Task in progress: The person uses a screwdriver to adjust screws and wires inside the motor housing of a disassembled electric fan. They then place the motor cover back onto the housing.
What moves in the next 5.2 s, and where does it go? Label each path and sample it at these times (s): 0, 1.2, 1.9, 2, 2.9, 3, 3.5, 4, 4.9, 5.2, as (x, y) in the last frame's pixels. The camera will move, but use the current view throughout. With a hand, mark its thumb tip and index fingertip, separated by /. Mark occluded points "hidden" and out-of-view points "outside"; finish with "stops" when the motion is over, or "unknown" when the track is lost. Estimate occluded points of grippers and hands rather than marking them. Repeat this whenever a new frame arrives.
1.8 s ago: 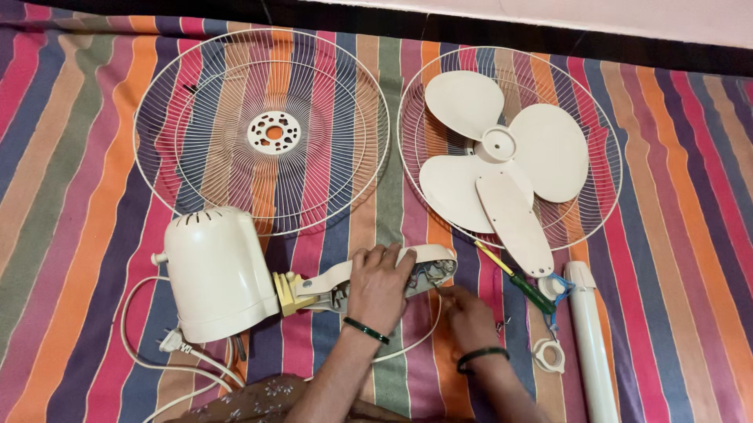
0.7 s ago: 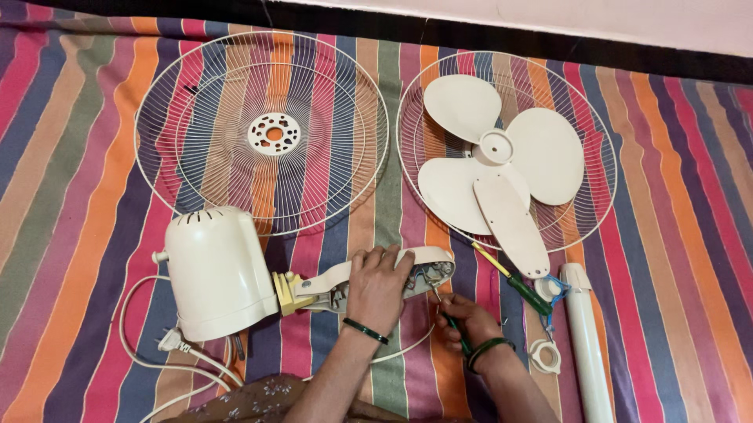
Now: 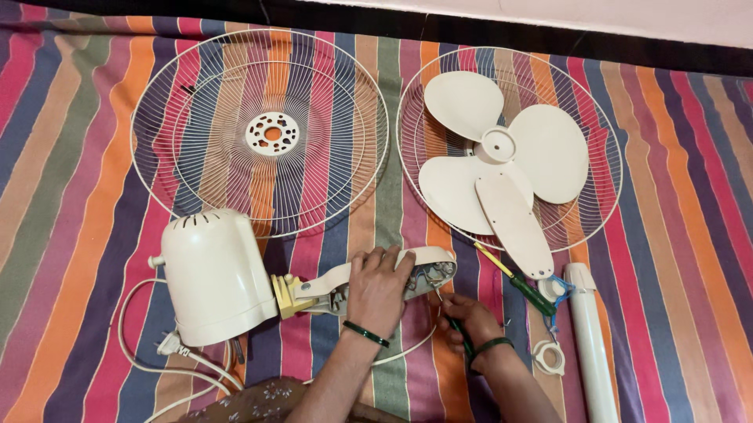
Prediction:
green-handled screwdriver: (455, 323) (431, 361) stops
left hand: (397, 281)/(409, 253) (418, 279)/(419, 271) (419, 286)/(411, 270) (420, 287)/(413, 267) (418, 285)/(414, 274) (418, 285)/(414, 273) (418, 285)/(414, 273) (421, 298)/(430, 284) (420, 291)/(421, 282) (418, 293)/(423, 282)
right hand: (447, 303)/(434, 301) (447, 286)/(442, 263) (437, 281)/(440, 283) (436, 282)/(440, 282) (435, 293)/(429, 274) (436, 289)/(431, 273) (443, 280)/(441, 274) (442, 281)/(443, 275) (439, 288)/(438, 271) (436, 314)/(437, 312)

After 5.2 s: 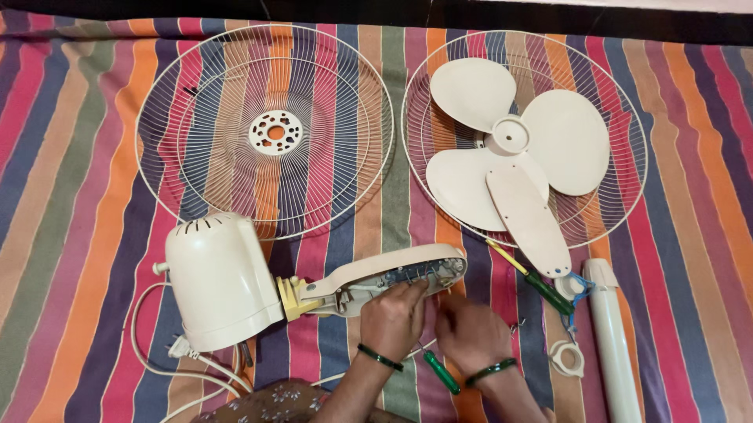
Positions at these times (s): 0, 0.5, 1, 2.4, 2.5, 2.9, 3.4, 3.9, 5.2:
green-handled screwdriver: (437, 367) (449, 363) (462, 295) (462, 293) (462, 292) (465, 292) (464, 294) (476, 275) (472, 276)
left hand: (421, 296)/(426, 283) (416, 291)/(419, 280) (419, 295)/(429, 279) (420, 297)/(428, 282) (420, 298)/(428, 283) (418, 300)/(426, 282) (419, 299)/(427, 284) (418, 301)/(426, 286) (388, 287)/(370, 267)
right hand: (441, 316)/(443, 314) (449, 365)/(452, 354) (462, 301)/(467, 281) (458, 291)/(458, 280) (458, 292)/(457, 281) (459, 291)/(461, 280) (457, 292)/(459, 281) (484, 284)/(481, 259) (454, 279)/(456, 257)

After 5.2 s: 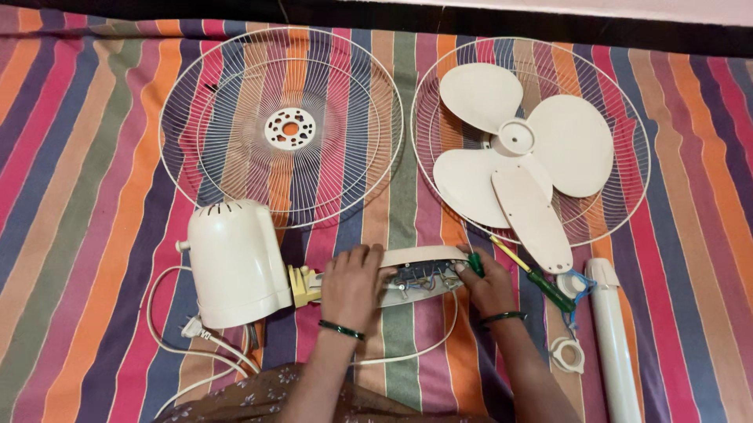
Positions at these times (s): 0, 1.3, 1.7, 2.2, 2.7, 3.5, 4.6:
green-handled screwdriver: (474, 263) (466, 318) (462, 314) (453, 313) (451, 311) (454, 314) (454, 316)
left hand: (394, 269)/(377, 250) (407, 305)/(405, 286) (413, 307)/(413, 296) (420, 310)/(414, 303) (427, 308)/(416, 298) (419, 303)/(412, 298) (419, 305)/(413, 298)
right hand: (457, 267)/(459, 247) (468, 328)/(469, 310) (463, 320)/(460, 304) (457, 319)/(454, 302) stops

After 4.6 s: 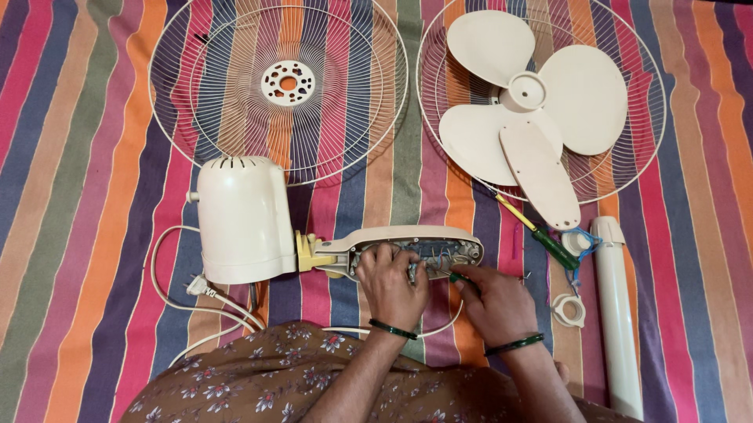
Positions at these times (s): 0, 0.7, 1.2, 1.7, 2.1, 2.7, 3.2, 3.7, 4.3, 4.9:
green-handled screwdriver: (456, 277) (464, 272) (461, 272) (461, 273) (470, 271) (473, 272) (479, 276) (477, 275) (483, 277) (487, 273)
left hand: (420, 266)/(415, 259) (424, 266)/(420, 260) (422, 267)/(419, 261) (422, 266)/(419, 259) (421, 270)/(432, 260) (423, 275)/(432, 260) (424, 272)/(437, 263) (425, 274)/(434, 265) (432, 279)/(442, 265) (433, 279)/(442, 265)
right hand: (459, 282)/(455, 268) (468, 277)/(467, 262) (466, 276)/(464, 261) (465, 277)/(464, 263) (474, 276)/(472, 262) (476, 276)/(474, 264) (484, 276)/(482, 264) (478, 277)/(477, 263) (485, 282)/(483, 268) (493, 277)/(492, 264)

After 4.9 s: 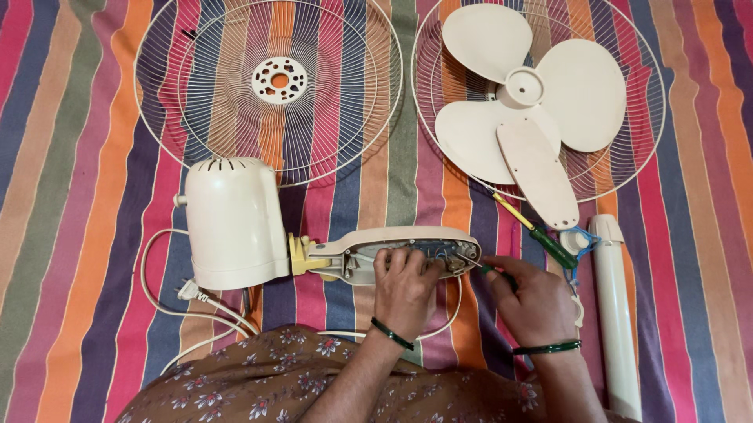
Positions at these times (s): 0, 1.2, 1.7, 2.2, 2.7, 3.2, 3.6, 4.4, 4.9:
green-handled screwdriver: (486, 270) (469, 271) (471, 276) (464, 274) (456, 280) (441, 282) (437, 280) (425, 282) (431, 280)
left hand: (431, 277)/(440, 263) (431, 278)/(439, 271) (401, 266)/(410, 251) (393, 275)/(400, 260) (397, 272)/(405, 262) (395, 266)/(400, 259) (396, 264)/(400, 257) (390, 267)/(403, 254) (392, 271)/(396, 255)
right hand: (492, 275)/(491, 261) (474, 276)/(471, 262) (472, 278)/(477, 266) (459, 279)/(465, 271) (456, 283)/(457, 270) (441, 290)/(437, 277) (439, 285)/(435, 273) (432, 292)/(425, 275) (435, 288)/(432, 276)

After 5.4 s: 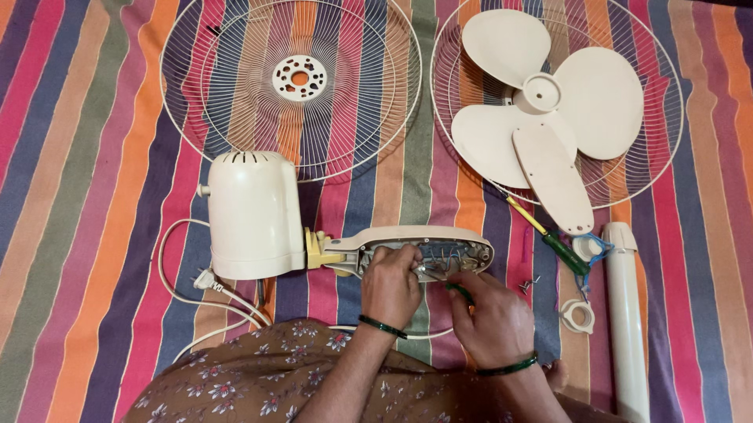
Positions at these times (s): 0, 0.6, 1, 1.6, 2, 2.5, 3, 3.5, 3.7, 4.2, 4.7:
green-handled screwdriver: (455, 288) (442, 282) (444, 284) (456, 291) (454, 285) (446, 292) (428, 282) (444, 292) (446, 295) (443, 290) (448, 293)
right hand: (454, 290)/(453, 283) (448, 290)/(443, 275) (451, 292)/(446, 278) (458, 295)/(454, 281) (456, 289)/(451, 277) (450, 297)/(441, 282) (438, 306)/(426, 284) (453, 304)/(442, 285) (452, 304)/(443, 289) (450, 299)/(440, 282) (452, 298)/(440, 284)

